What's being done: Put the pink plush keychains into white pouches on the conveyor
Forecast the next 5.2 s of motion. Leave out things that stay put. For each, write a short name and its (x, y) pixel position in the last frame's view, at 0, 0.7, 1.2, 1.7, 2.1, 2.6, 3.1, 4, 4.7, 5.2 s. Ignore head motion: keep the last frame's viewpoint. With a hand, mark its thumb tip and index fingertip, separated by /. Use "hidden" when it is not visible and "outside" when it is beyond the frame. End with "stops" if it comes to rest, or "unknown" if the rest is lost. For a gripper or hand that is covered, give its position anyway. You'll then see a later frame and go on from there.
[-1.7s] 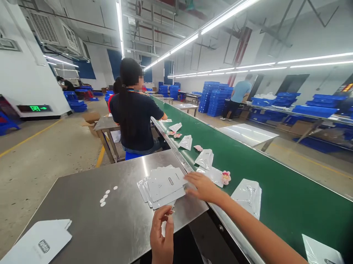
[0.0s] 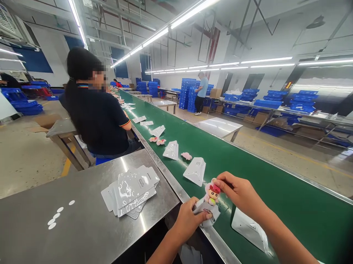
pink plush keychain: (186, 156) (186, 156) (186, 156) (186, 156) (186, 156) (214, 179) (206, 208) hidden hidden hidden
pink plush keychain: (161, 142) (161, 142) (161, 142) (161, 142) (161, 142) (161, 142) (161, 142) (161, 142) (202, 188) (197, 212)
white pouch: (207, 211) (214, 219) (236, 218) (259, 217) (259, 217) (259, 217) (259, 217) hidden hidden hidden
white pouch: hidden hidden (133, 186) (132, 186) (183, 220) (191, 210) (206, 234) (279, 235) stops
white pouch: hidden hidden hidden hidden hidden hidden (133, 190) (132, 185) (183, 215) (191, 217)
left hand: (210, 217)/(203, 212) (218, 219)/(217, 204) (171, 179)/(170, 170) (147, 184)/(152, 178) (186, 228)/(192, 209) (197, 209)/(195, 212) (211, 231)/(213, 219) (145, 195)/(149, 183) (190, 216)/(188, 216) (203, 229)/(200, 217)
right hand: (216, 181)/(217, 187) (215, 219)/(213, 219) unknown

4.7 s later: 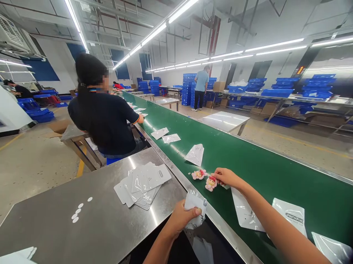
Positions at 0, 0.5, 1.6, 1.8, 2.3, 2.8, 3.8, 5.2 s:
pink plush keychain: (211, 183) (211, 205) hidden hidden hidden hidden hidden hidden
pink plush keychain: (199, 175) (199, 175) (199, 175) (199, 175) (199, 175) (263, 227) hidden hidden
white pouch: (195, 208) (203, 210) (258, 180) (258, 180) (258, 180) (258, 180) hidden hidden
white pouch: (171, 138) (171, 138) (187, 146) (201, 152) (222, 185) (218, 207) (233, 209) (231, 185)
left hand: (201, 209)/(199, 209) (215, 221)/(211, 211) (183, 155)/(181, 153) (192, 161)/(189, 163) (209, 185)/(216, 176) (223, 212)/(222, 212) (240, 230)/(229, 203) (133, 171)/(133, 166)
right hand: (213, 173)/(217, 179) (211, 194)/(215, 204) unknown

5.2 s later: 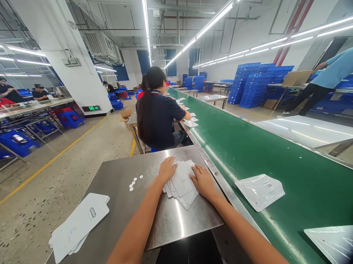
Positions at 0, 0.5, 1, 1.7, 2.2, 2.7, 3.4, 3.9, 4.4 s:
stack of white pouches: (181, 182) (181, 183) (181, 183) (178, 192) (183, 198) (188, 171) (187, 176) (187, 181) (190, 173)
left hand: (176, 165)/(176, 160) (177, 166)/(176, 163) (179, 163)/(177, 163) (183, 177)/(173, 178) (187, 183)/(182, 177) (189, 169)/(192, 157) (180, 171)/(176, 156) (165, 166)/(173, 163) (176, 163)/(176, 160)
right hand: (191, 175)/(192, 168) (191, 176)/(191, 169) (190, 176)/(189, 169) (189, 178)/(187, 170) (192, 177)/(189, 167) (199, 166)/(199, 157) (200, 174)/(197, 173) (197, 178)/(194, 174) (198, 174)/(195, 170)

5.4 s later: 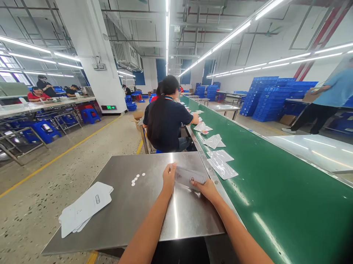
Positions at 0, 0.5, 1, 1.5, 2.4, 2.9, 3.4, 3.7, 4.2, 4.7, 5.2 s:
pink plush keychain: hidden hidden (210, 140) (210, 140) (210, 140) (210, 140) (210, 140) (210, 140) (210, 140) (210, 140) (238, 171)
stack of white pouches: (189, 178) (192, 178) (189, 186) (183, 188) stops
bunch of white pouches: (222, 165) (222, 165) (222, 165) (239, 186) (246, 187) (232, 178) (182, 184) stops
white pouch: hidden hidden (222, 150) (222, 150) (222, 150) (228, 161) (233, 171) (244, 174) (251, 184) (248, 185) (229, 190)
left hand: (176, 162)/(178, 165) (181, 164)/(182, 168) (181, 180)/(179, 179) (180, 183)/(178, 171) (180, 186)/(181, 176) (200, 199)/(195, 184) (173, 181)/(174, 173) (173, 178)/(170, 171) (181, 182)/(182, 174) (231, 203)/(219, 181) (227, 188)/(229, 189)
right hand: (193, 181)/(192, 176) (193, 179)/(192, 176) (197, 177)/(197, 177) (216, 171)/(218, 171) (246, 184)/(240, 178) (237, 180)/(239, 176) (238, 166)/(243, 164) (246, 167)/(251, 169) (259, 186)/(254, 177) (253, 183)/(253, 185) (239, 164)/(241, 173)

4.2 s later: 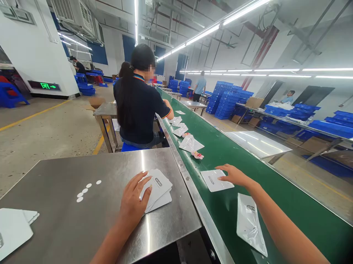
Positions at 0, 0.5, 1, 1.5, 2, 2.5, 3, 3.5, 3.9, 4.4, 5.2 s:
pink plush keychain: (198, 155) (198, 155) (206, 167) (239, 192) (252, 209) hidden hidden hidden hidden hidden hidden
pink plush keychain: (186, 135) (186, 135) (186, 135) (186, 135) (186, 135) (186, 135) (186, 135) (186, 135) (186, 135) (234, 178) hidden
white pouch: (216, 180) (217, 186) (201, 197) (233, 214) (290, 247) (273, 226) (325, 262) stops
white pouch: hidden (202, 152) (202, 152) (202, 152) (202, 152) (202, 152) (222, 180) (292, 195) (227, 195) (223, 214) (261, 247)
left hand: (149, 187)/(151, 178) (200, 204)/(189, 180) (196, 187)/(198, 186) (220, 215)/(216, 205) unknown
right hand: (221, 178)/(217, 170) (217, 177)/(217, 178) (207, 160)/(208, 168) (233, 182)/(230, 183) (238, 217)/(232, 216) (251, 203)/(259, 213) (224, 175)/(230, 175) (289, 197)/(292, 199) (239, 196)/(231, 196) (223, 167)/(226, 173) (243, 243)/(238, 248)

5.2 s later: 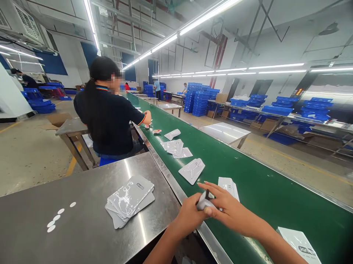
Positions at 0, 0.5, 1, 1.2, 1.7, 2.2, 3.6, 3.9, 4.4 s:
pink plush keychain: (157, 131) (157, 131) (157, 131) (157, 131) (157, 131) (161, 137) hidden hidden hidden
white pouch: (205, 203) (230, 201) (230, 201) (230, 201) hidden hidden hidden hidden hidden
white pouch: (184, 153) (184, 153) (167, 153) (152, 170) (146, 177) (156, 171) (216, 211) (239, 216) (251, 217)
white pouch: hidden (165, 151) (165, 151) (165, 151) (165, 151) (165, 151) (165, 151) (198, 177) (189, 174)
left hand: (213, 212)/(211, 208) (178, 184)/(179, 178) (176, 185)/(177, 179) (191, 191)/(175, 173) (168, 177)/(174, 178) (171, 183)/(173, 186) (212, 214)/(209, 194) (197, 179)/(194, 172) (182, 169)/(180, 167)
right hand: (205, 209)/(206, 216) (208, 161)/(209, 160) (184, 163)/(187, 165) (183, 171)/(185, 176) (168, 171)/(170, 173) (165, 140)/(167, 141) (218, 199)/(220, 208) (237, 192)/(239, 190) (192, 182)/(188, 180)

